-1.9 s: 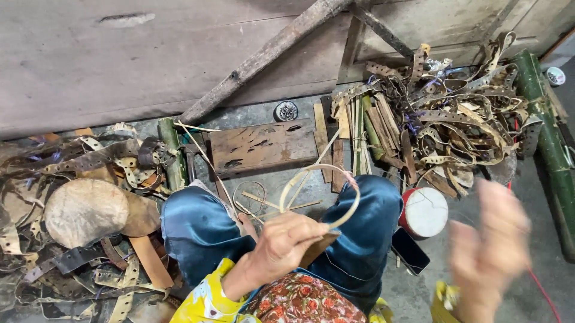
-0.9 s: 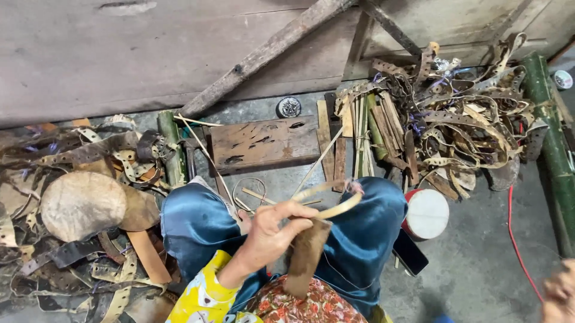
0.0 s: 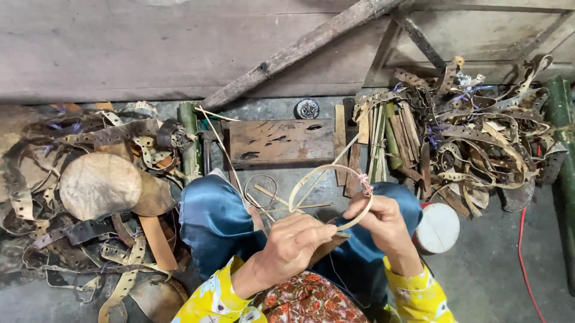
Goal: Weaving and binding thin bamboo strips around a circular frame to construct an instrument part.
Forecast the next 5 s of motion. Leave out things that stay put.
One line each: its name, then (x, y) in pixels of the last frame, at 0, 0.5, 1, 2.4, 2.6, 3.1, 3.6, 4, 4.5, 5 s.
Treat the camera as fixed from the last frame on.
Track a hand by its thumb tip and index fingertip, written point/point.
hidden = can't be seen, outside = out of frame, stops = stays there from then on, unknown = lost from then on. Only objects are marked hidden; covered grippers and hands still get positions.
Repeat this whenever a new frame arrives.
bamboo ring with pink binding: (331, 197) (268, 172) (288, 163) (309, 184) (300, 181) (293, 203) (292, 223) (295, 225) (290, 229) (293, 212)
flat brown rectangular piece: (327, 248) (262, 229) (280, 225) (333, 229) (336, 224) (304, 260) (303, 277) (301, 281) (297, 281) (310, 279)
thin binding wire: (335, 267) hidden hidden hidden hidden (327, 237) (326, 251) (340, 217) (345, 224) (345, 221)
left hand: (325, 238)/(335, 230) (249, 201)/(246, 191) (262, 184)/(261, 174) (295, 213)/(299, 204) (292, 210)/(291, 200) (276, 241)/(275, 234) (275, 257)/(273, 250) (273, 258)/(272, 252) (258, 260)/(259, 251) (253, 243)/(254, 227)
right hand: (354, 215)/(348, 217) (553, 278)/(553, 267) outside (343, 230)/(323, 206) (346, 206)/(327, 208) (344, 243)/(339, 234) (354, 252)/(348, 250) (361, 219)/(364, 210) (375, 229)/(375, 221) (374, 226)/(373, 222)

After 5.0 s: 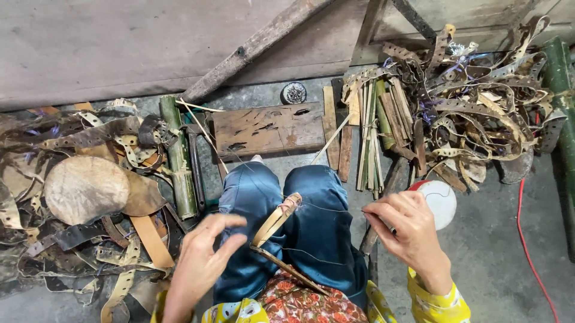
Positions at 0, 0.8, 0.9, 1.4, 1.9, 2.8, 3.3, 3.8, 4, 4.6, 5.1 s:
bamboo ring with pink binding: (277, 220) (277, 220) (277, 220) (277, 220) (277, 220) (277, 220) (277, 220) (277, 220) (282, 218) (290, 223) (273, 223)
curved dark sickle knife: hidden hidden hidden hidden (407, 263) (407, 263) (407, 263) (407, 263) (407, 263) (371, 279) (376, 256)
thin binding wire: (337, 211) (338, 214) (334, 211) (324, 226) (309, 214) (299, 222) (322, 229) (320, 244) (320, 249) (325, 247) (316, 242)
left hand: (243, 240)/(243, 222) (326, 219)/(333, 211) (321, 217)/(331, 208) (314, 227)/(317, 226) (303, 212)/(303, 213) (288, 224)/(291, 228) (312, 230)/(317, 236) (283, 201)/(282, 202) (271, 203)/(269, 202) (252, 212)/(255, 202) (241, 205)/(241, 199)
right hand: (367, 215)/(366, 211) (343, 214)/(346, 208) (341, 212)/(344, 210) (330, 234)/(332, 235) (312, 223)/(314, 215) (308, 217)/(308, 221) (331, 220)/(325, 226) (331, 235)/(325, 227) (510, 223)/(514, 216) (364, 297)/(383, 294) (366, 258)/(381, 251)

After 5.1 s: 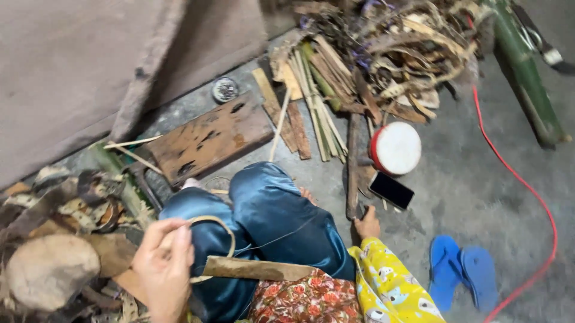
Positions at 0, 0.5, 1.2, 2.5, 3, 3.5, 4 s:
bamboo ring with pink binding: (207, 249) (160, 257) hidden hidden hidden hidden (112, 277)
curved dark sickle knife: (362, 214) (372, 188) (253, 219) (196, 216) (197, 222) stops
thin binding wire: (279, 238) (265, 246) (236, 254) (248, 222) (251, 223) (254, 225) (257, 227)
left hand: (186, 234)/(184, 228) (192, 219)/(194, 216) (192, 217)/(191, 215) (216, 244)/(212, 248) (211, 249)/(214, 247) (213, 247)/(213, 254) (216, 247)/(219, 240)
right hand: (356, 218)/(367, 206) (372, 212)/(379, 209) (303, 279)/(275, 218) (254, 255)/(245, 207) (255, 256)/(245, 213) (255, 252)/(244, 210) (250, 260)/(237, 216)

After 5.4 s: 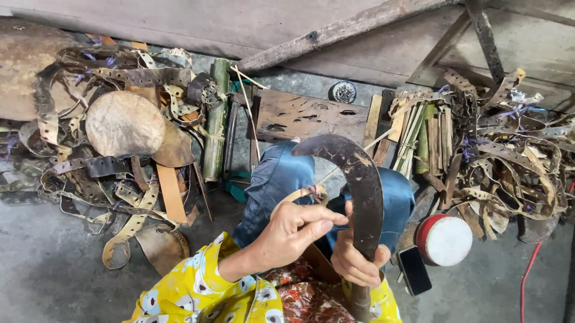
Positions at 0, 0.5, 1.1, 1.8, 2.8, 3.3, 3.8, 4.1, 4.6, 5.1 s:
bamboo ring with pink binding: (301, 196) (287, 190) (290, 191) (289, 197) (280, 184) (280, 182) (287, 184) (288, 185) (281, 189) (297, 196)
flat brown rectangular piece: (321, 264) (321, 264) (321, 264) (321, 264) (321, 264) (321, 264) (321, 264) (308, 250) (305, 244) (382, 264)
curved dark sickle knife: (366, 202) (346, 203) (345, 200) (327, 192) hidden hidden hidden hidden hidden hidden
thin binding wire: hidden hidden hidden (383, 225) (349, 244) (349, 243) (362, 251) (382, 259) (369, 254) (345, 241)
left hand: (328, 225)/(343, 223) (315, 209)/(331, 206) (323, 212)/(330, 214) (319, 211)/(328, 210) (316, 176)/(318, 172) (319, 176)/(318, 173) (323, 180)/(325, 176) (322, 183)/(324, 177) (320, 186)/(323, 182) (324, 147)/(330, 145)
right hand: (379, 255)/(346, 201) (341, 254)/(345, 197) (354, 258)/(344, 191) (327, 250)/(340, 200) unknown

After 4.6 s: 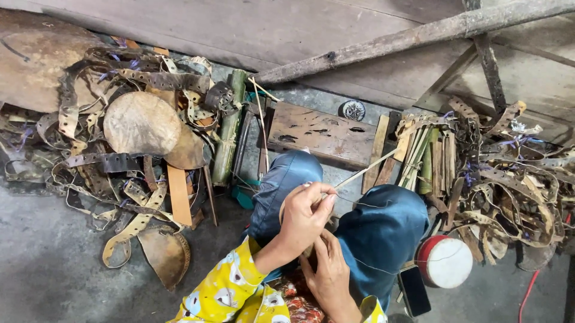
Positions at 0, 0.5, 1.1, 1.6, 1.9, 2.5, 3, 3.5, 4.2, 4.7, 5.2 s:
bamboo ring with pink binding: (292, 199) (308, 207) (340, 134) (325, 146) (312, 152) (290, 161) (259, 136) (260, 134) (269, 149) (265, 134) (257, 129)
flat brown rectangular piece: (312, 255) (388, 278) (377, 265) hidden hidden hidden hidden hidden hidden hidden hidden
thin binding wire: (376, 267) (353, 254) (346, 238) (348, 241) (353, 222) (361, 188) (367, 163) (355, 175) (365, 177) (354, 177) (342, 183)
left hand: (330, 199)/(334, 195) (337, 162)/(342, 160) (344, 81)/(348, 79) (338, 88)/(340, 86) (334, 97)/(336, 95) (311, 93)/(312, 91) (359, 162)/(362, 160) (351, 166)/(349, 164) (357, 182)/(360, 191) (348, 174)/(345, 185) (337, 176)/(338, 186)
right hand: (305, 257)/(312, 231) (372, 296)/(412, 244) (367, 268)/(385, 259) (351, 254)/(362, 241) (373, 242)/(378, 227) (486, 184)/(484, 172) (381, 170)/(385, 150) (365, 175)/(362, 176) (377, 180)/(379, 188) (361, 178)/(362, 189) (342, 180)/(345, 188)

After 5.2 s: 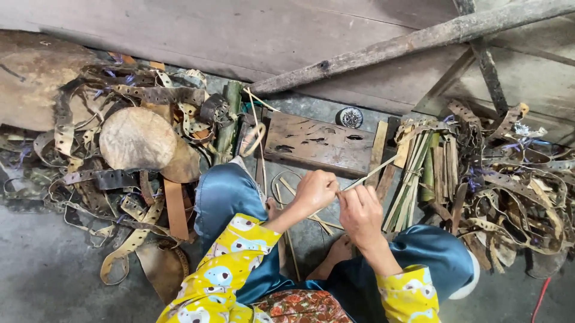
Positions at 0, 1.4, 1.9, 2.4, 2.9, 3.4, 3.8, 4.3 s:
bamboo ring with pink binding: (252, 140) (260, 176) (262, 178) (225, 172) (255, 161) (248, 167) (231, 168) (230, 166)
thin binding wire: (340, 192) hidden hidden (319, 170) (332, 191) (356, 217) (340, 206) (345, 205)
left hand: (335, 184)/(336, 195) (347, 253)/(343, 248) (325, 208)/(324, 206) (312, 174)/(312, 171) (324, 189)/(329, 187) (337, 222)/(344, 223) (331, 212)/(330, 216) (334, 218)/(337, 221)
right hand: (339, 190)/(342, 197) (263, 176)/(268, 179) (265, 184)/(263, 184) (325, 175)/(324, 173) (340, 194)/(342, 197) (363, 217)/(363, 229) (348, 205)/(351, 212) (355, 202)/(353, 216)

